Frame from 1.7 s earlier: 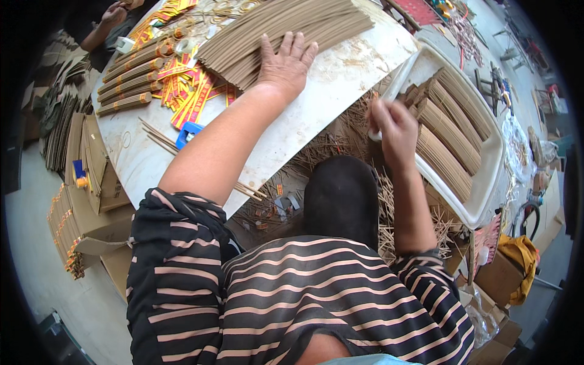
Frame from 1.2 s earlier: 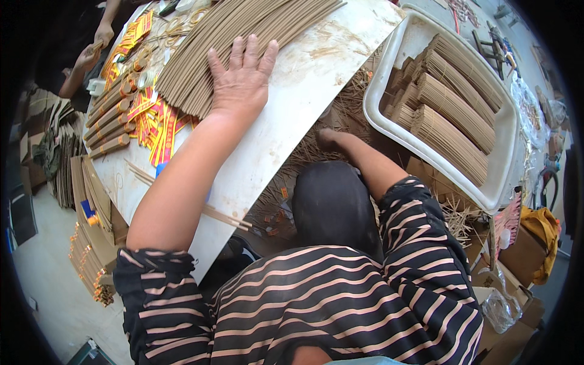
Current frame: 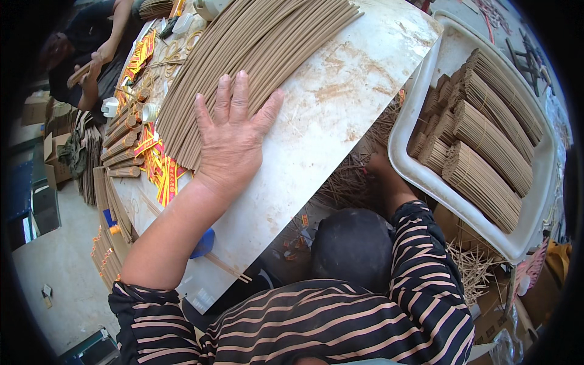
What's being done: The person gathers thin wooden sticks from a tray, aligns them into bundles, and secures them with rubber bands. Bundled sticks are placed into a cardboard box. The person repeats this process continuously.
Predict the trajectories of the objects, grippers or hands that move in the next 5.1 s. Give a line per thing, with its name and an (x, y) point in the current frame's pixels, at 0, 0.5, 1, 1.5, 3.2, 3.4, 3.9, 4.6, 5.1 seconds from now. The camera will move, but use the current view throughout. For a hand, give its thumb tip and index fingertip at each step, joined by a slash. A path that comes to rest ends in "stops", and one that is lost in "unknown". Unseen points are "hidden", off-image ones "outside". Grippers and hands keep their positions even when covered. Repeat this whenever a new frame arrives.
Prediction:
large banded bundle of wooden sticks: (493, 146) (493, 146) (493, 146) (493, 146) (489, 142) (489, 141) (488, 143) (495, 153) (507, 148)
left hand: (245, 130)/(275, 98) (251, 125)/(277, 93) (272, 119)/(274, 85) (252, 127)/(248, 95) (269, 129)/(278, 97) (271, 129)/(277, 97) (268, 131)/(277, 98) (272, 130)/(289, 97) (276, 126)/(292, 96)
right hand: (367, 166)/(372, 158) (335, 151)/(330, 157) (336, 331)/(332, 272) (255, 195)/(263, 163) (487, 162)/(492, 123) (487, 163)/(492, 125) (486, 163)/(490, 130) (494, 155)/(496, 146) (507, 149)/(509, 140)

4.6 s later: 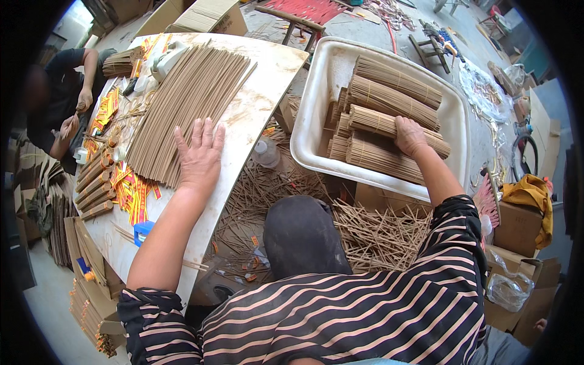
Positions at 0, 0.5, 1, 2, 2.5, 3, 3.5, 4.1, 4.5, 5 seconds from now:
large banded bundle of wooden sticks: (400, 130) (402, 121) (396, 101) (101, 361) (87, 316) (87, 327) (90, 314) (87, 325) (82, 326) (86, 332)
yellow rubber band: hidden hidden hidden (110, 323) (120, 300) (119, 309) (133, 297) (129, 307) (126, 313) (122, 322)
left hand: (210, 150)/(219, 126) (212, 148)/(221, 125) (266, 178)/(254, 143) (96, 337)/(87, 320) (97, 296)/(77, 278) (93, 307)/(75, 281) (97, 291)/(96, 271) (86, 303)/(81, 284) (86, 309)/(80, 288) (63, 312)/(59, 284)
right hand: (400, 133)/(399, 125) (403, 121)/(402, 113) (403, 101)/(396, 84) (92, 329)/(80, 312) (94, 286)/(82, 274) (92, 294)/(79, 280) (99, 285)/(100, 275) (84, 300)/(80, 293) (82, 297)/(80, 285) (60, 297)/(60, 285)

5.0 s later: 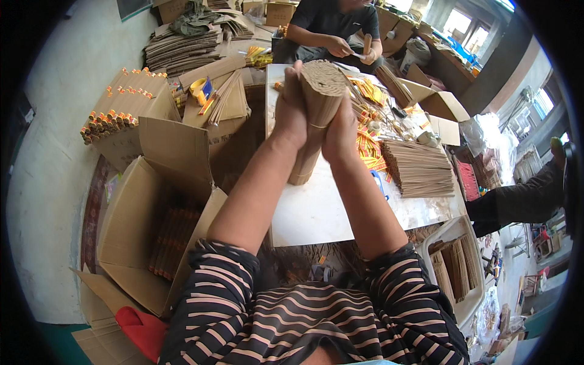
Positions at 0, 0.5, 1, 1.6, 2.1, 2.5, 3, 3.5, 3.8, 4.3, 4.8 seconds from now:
large banded bundle of wooden sticks: (317, 120) (322, 117) (325, 118) (326, 116) (318, 124) (310, 123) (298, 125) (321, 125) (321, 123) (335, 122) (325, 119)
yellow rubber band: (300, 175) (310, 170) (312, 164) (313, 172) (314, 179) (312, 179) (310, 178) (309, 177) (312, 176) (312, 171) (326, 177)
left hand: (284, 67)/(308, 70) (307, 80)/(324, 77) (297, 87)/(307, 83) (305, 94)/(323, 95) (291, 101)/(307, 93) (292, 125)/(302, 123) (284, 124)/(297, 121) (299, 112)/(311, 110) (305, 112)/(315, 104) (308, 103)/(327, 99) (341, 143)/(315, 108)
right hand: (350, 87)/(325, 78) (352, 79)/(320, 73) (360, 87)/(331, 79) (352, 97)/(326, 91) (358, 89)/(319, 88) (340, 125)/(315, 120) (328, 131)/(312, 118) (348, 112)/(322, 107) (345, 99)/(317, 100) (364, 95)/(332, 89) (362, 106)/(327, 102)

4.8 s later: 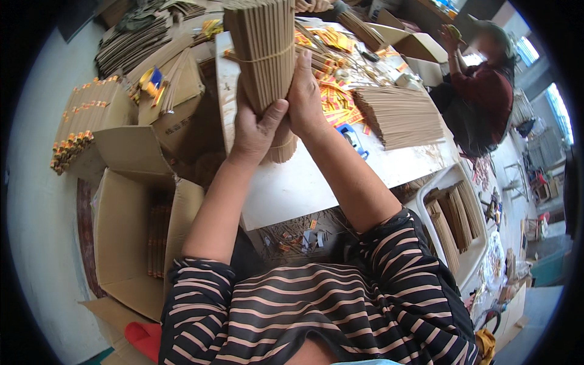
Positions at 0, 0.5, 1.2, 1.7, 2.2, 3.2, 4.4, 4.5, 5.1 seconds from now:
large banded bundle of wooden sticks: (268, 78) (273, 78) (125, 140) (116, 160) (111, 165) (274, 98) (245, 109) (248, 109) (241, 110)
yellow rubber band: (282, 146) (285, 147) (194, 128) (151, 136) (144, 140) hidden (254, 175) stops
left hand: (290, 103)/(254, 67) (292, 119)/(266, 90) (147, 130)/(135, 115) (107, 159)/(107, 146) (102, 167)/(105, 156) (279, 137)/(252, 92) (262, 122)/(237, 88) (264, 123)/(240, 87) (253, 133)/(233, 87)
right hand: (310, 51)/(270, 56) (328, 49)/(283, 53) (224, 54)/(217, 49) (203, 143)/(219, 120) (232, 120)/(241, 111) (308, 86)/(280, 78) (270, 86)/(285, 67) (272, 81)/(286, 68) (285, 128)/(285, 102)

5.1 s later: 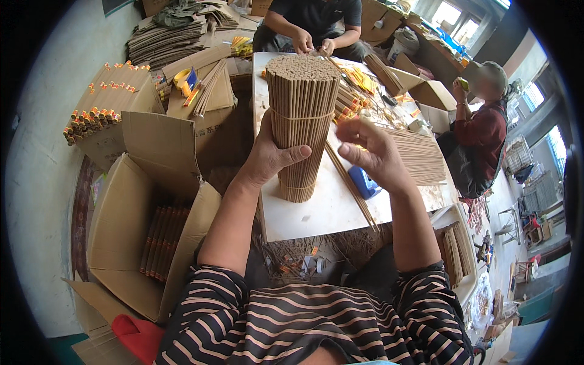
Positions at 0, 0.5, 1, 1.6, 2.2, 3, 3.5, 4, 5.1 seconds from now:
large banded bundle of wooden sticks: (300, 128) (322, 129) (315, 129) (313, 119) (312, 124) (237, 115) (222, 124) (220, 138) (235, 129)
yellow rubber band: (297, 187) (298, 183) (306, 183) (303, 180) (300, 178) (275, 160) (257, 154) hidden (275, 146)
left hand: (312, 149)/(292, 107) (326, 165)/(307, 111) (319, 158)/(303, 123) (317, 159)/(297, 116) (320, 166)/(298, 115) (237, 116)/(233, 95) (210, 114)/(216, 98) (207, 128)/(224, 112) (209, 127)/(223, 111)
right hand: (341, 151)/(336, 129) (323, 149)/(330, 110) (312, 152)/(320, 111) (312, 150)/(319, 108) (308, 157)/(315, 116) (297, 153)/(281, 125) (287, 142)/(269, 131) (258, 145)/(260, 138) (341, 149)/(330, 131)

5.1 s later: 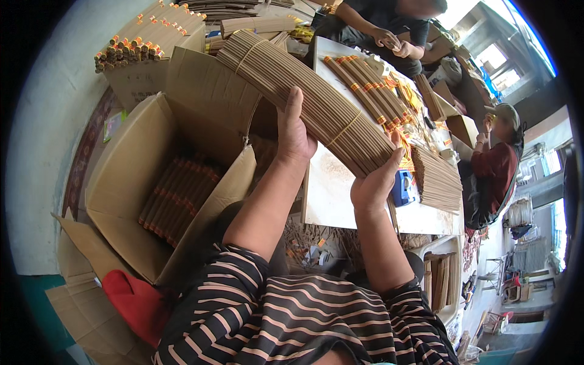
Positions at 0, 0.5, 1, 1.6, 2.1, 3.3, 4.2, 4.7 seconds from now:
large banded bundle of wooden sticks: (308, 100) (319, 108) (311, 98) (304, 102) (304, 103) (387, 176) (466, 187) (464, 177)
yellow rubber band: (344, 130) (340, 153) (360, 163) (398, 140) (413, 130) hidden hidden hidden
left hand: (288, 88)/(298, 79) (322, 95)/(330, 90) (297, 86)/(311, 79) (272, 80)/(293, 74) (272, 81)/(290, 75) (392, 165)/(391, 149) (482, 194)/(471, 176) (476, 189)/(470, 171)
right hand: (404, 153)/(391, 133) (352, 153)/(353, 149) (362, 172)/(372, 161) (362, 191)/(373, 190) (408, 131)/(407, 144) (392, 210)/(388, 168) (472, 196)/(462, 177) (467, 183)/(459, 169)

